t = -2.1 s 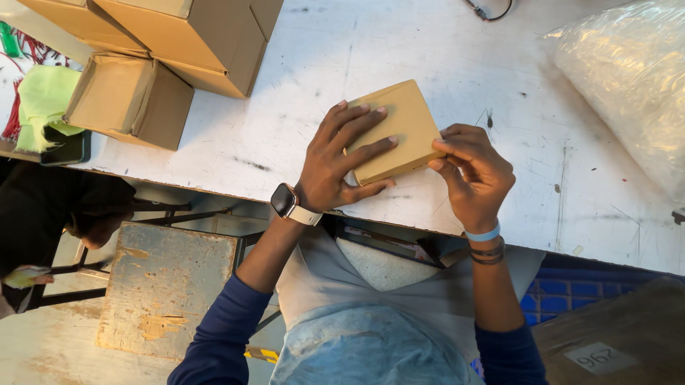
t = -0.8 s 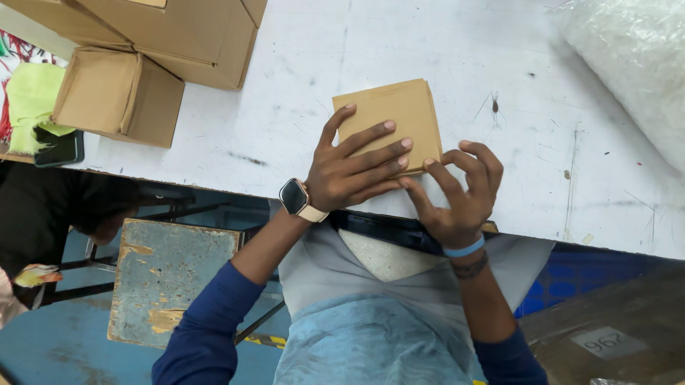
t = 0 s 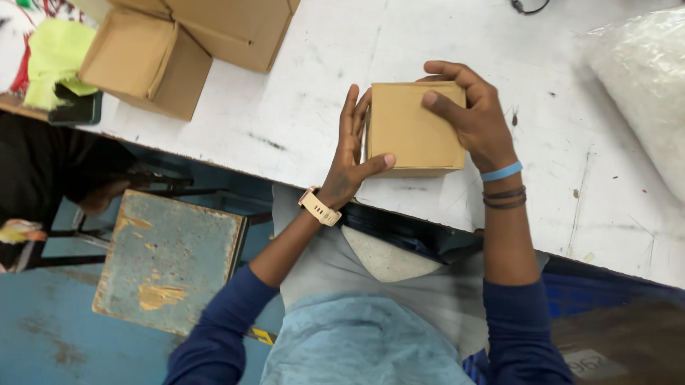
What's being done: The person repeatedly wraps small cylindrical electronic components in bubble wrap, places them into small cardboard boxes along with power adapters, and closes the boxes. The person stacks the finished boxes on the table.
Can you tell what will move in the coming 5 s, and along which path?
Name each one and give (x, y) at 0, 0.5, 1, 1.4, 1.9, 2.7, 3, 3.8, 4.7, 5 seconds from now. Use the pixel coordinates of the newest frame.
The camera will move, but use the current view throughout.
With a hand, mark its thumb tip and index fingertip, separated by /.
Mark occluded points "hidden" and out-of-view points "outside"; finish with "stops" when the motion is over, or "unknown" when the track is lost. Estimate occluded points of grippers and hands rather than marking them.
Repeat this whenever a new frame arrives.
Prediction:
small brown cardboard box: (416, 127) (385, 156) (38, 58) (44, 41) (47, 47) hidden hidden hidden (65, 22) (65, 22)
small clear plastic bag: hidden hidden hidden hidden hidden hidden hidden outside (383, 171) (390, 182)
left hand: (393, 159)/(354, 84) (388, 212)/(363, 133) (87, 65)/outside (116, 81)/(2, 34) (129, 73)/outside (418, 179)/(417, 163) (418, 175)/(417, 163) (423, 181)/(421, 164) (361, 150)/(365, 148) (377, 160)/(375, 162)
right hand: (424, 96)/(426, 68) (442, 131)/(437, 103) (384, 169)/(393, 147) (379, 174)/(389, 152) (378, 174)/(386, 152) (628, 238)/(641, 241) outside outside (468, 123)/(469, 94) (505, 32)/(520, 19)

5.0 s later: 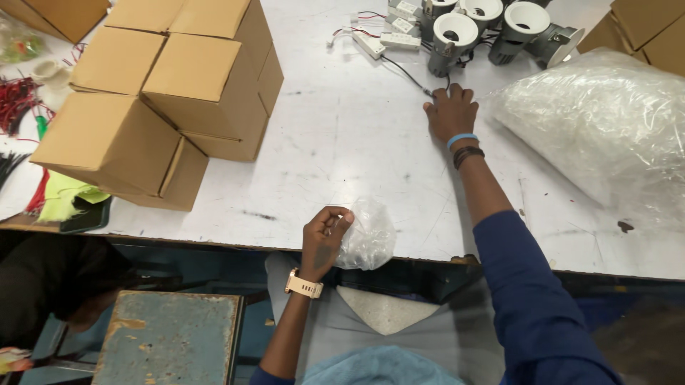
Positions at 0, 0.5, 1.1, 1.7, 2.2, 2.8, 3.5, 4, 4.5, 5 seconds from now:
small clear plastic bag: (365, 233) (345, 260) (386, 189) (394, 181) (422, 218) (414, 220) (454, 124) (435, 130) stops
gray cylindrical spotlight with white rim: (452, 42) (402, 146) (377, 171) (386, 183) (414, 213) (408, 210) (456, 112) (436, 121) stops
white power adapter with wires: (368, 44) (363, 109) (356, 124) (356, 124) (356, 124) (356, 124) (362, 102) (343, 97) stops
left hand: (350, 216)/(349, 218) (322, 224)/(325, 223) (349, 159)/(344, 158) (373, 186)/(362, 168) (406, 169)/(397, 164) (363, 179)/(357, 173) (392, 229)/(389, 209) (389, 226)/(387, 218) (384, 226)/(383, 221) (361, 211)/(359, 196)
right hand: (426, 107)/(434, 97) (359, 211)/(355, 193) (420, 167)/(418, 168) (401, 185)/(402, 168) (466, 149)/(469, 148) (465, 204)/(502, 160) (429, 137)/(466, 88) (591, 179)/(600, 167) outside (500, 165)/(554, 131)

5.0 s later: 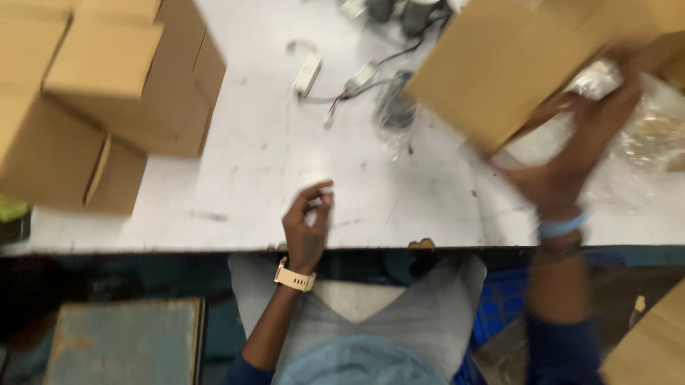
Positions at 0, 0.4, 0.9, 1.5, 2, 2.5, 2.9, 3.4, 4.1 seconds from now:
small brown cardboard box: (503, 70) (301, 207) (312, 198) (305, 198) (315, 191) (314, 189) (306, 177) (311, 180) (310, 183)
left hand: (336, 199)/(333, 183) (344, 212)/(352, 175) (349, 211)/(356, 173) (329, 216)/(337, 186) (338, 195)/(360, 156) (345, 192)/(352, 164) (246, 117)/(235, 74) (305, 158)/(235, 120) (263, 185)/(279, 145)
right hand: (476, 145)/(532, 110) (311, 254)/(355, 179) (314, 249)/(371, 176) (306, 248)/(349, 173) (306, 240)/(355, 169) (306, 239)/(354, 166) (303, 230)/(344, 166) (325, 198)/(343, 170) (334, 187)/(347, 146)

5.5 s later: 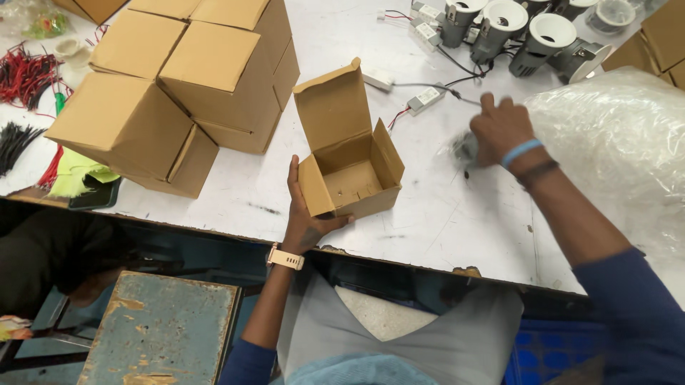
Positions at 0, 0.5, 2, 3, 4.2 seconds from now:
small brown cardboard box: (353, 180) (356, 185) (336, 162) stops
small clear plastic bag: (462, 152) (571, 191) (442, 209) (447, 241) (436, 200)
gray cylindrical spotlight with white rim: (471, 148) (593, 184) (427, 213) (442, 244) (435, 201)
white power adapter with wires: (377, 79) (416, 138) stops
left hand: (353, 220)/(293, 157) (356, 224)/(283, 163) (417, 213)/(413, 205) (421, 243)/(417, 226) (409, 234)/(400, 215)
right hand: (484, 161)/(486, 137) (571, 166)/(539, 150) (420, 223)/(436, 186) (465, 252)/(470, 246) (421, 241)/(444, 192)

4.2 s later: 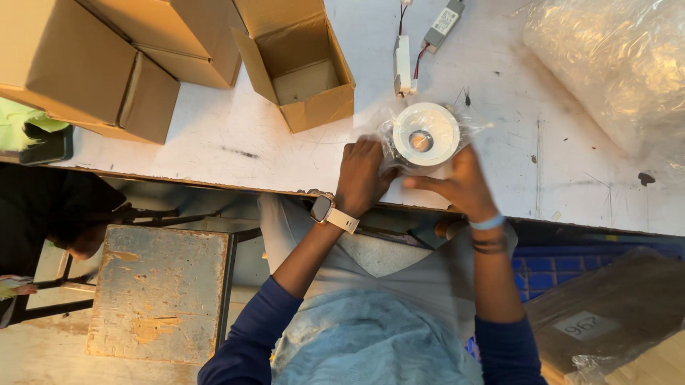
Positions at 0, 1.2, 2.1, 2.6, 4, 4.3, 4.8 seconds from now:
small clear plastic bag: (426, 135) outside (302, 81) (303, 97) (304, 125) stops
gray cylindrical spotlight with white rim: (425, 136) outside (296, 80) (300, 96) (297, 128) stops
white power adapter with wires: (402, 64) (252, 124) (255, 146) (301, 168) (293, 88) (315, 82) (286, 83)
left hand: (397, 174)/(386, 154) (281, 117)/(235, 112) (276, 145)/(250, 124) (307, 173)/(314, 148) (312, 94)/(307, 50) (291, 73)/(288, 46) (279, 105)/(264, 95)
right hand: (409, 182)/(435, 126) (343, 24)/outside (334, 104)/(310, 52) (334, 126)/(319, 70) (324, 87)/(301, 44) (342, 68)/(331, 49) (323, 83)/(314, 60)

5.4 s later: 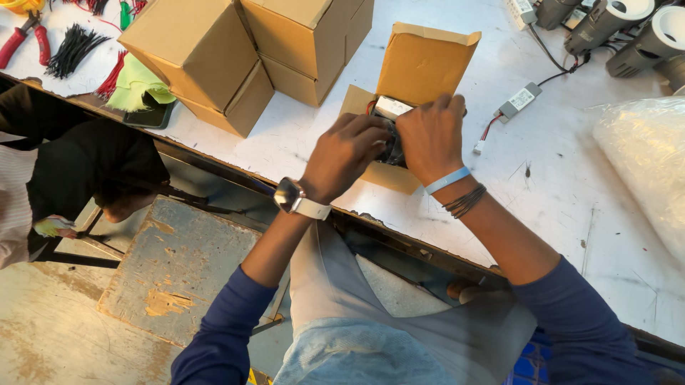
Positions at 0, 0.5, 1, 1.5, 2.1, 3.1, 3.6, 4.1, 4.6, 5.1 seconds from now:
small brown cardboard box: (394, 148) (394, 148) (404, 144) (410, 144) (411, 146) (419, 148) (433, 141) (426, 138) (419, 138) (389, 169)
white power adapter with wires: (393, 108) (380, 113) (417, 121) (417, 121) (417, 121) (417, 121) hidden hidden hidden hidden
left hand: (379, 149)/(382, 138) (382, 144)/(380, 141) (377, 117)/(382, 87) (405, 144)/(408, 111) (403, 145)/(406, 114) (407, 134)/(352, 75) (404, 175)/(393, 148) (396, 174)/(397, 162) (397, 166)/(374, 152) (396, 188)/(343, 137)
right hand: (421, 127)/(422, 131) (396, 130)/(395, 127) (437, 102)/(445, 88) (454, 85)/(448, 77) (453, 74)/(448, 69) (461, 141)/(494, 112) (461, 165)/(478, 140) (444, 165)/(449, 154) (442, 168)/(449, 161) (435, 192)/(441, 183)

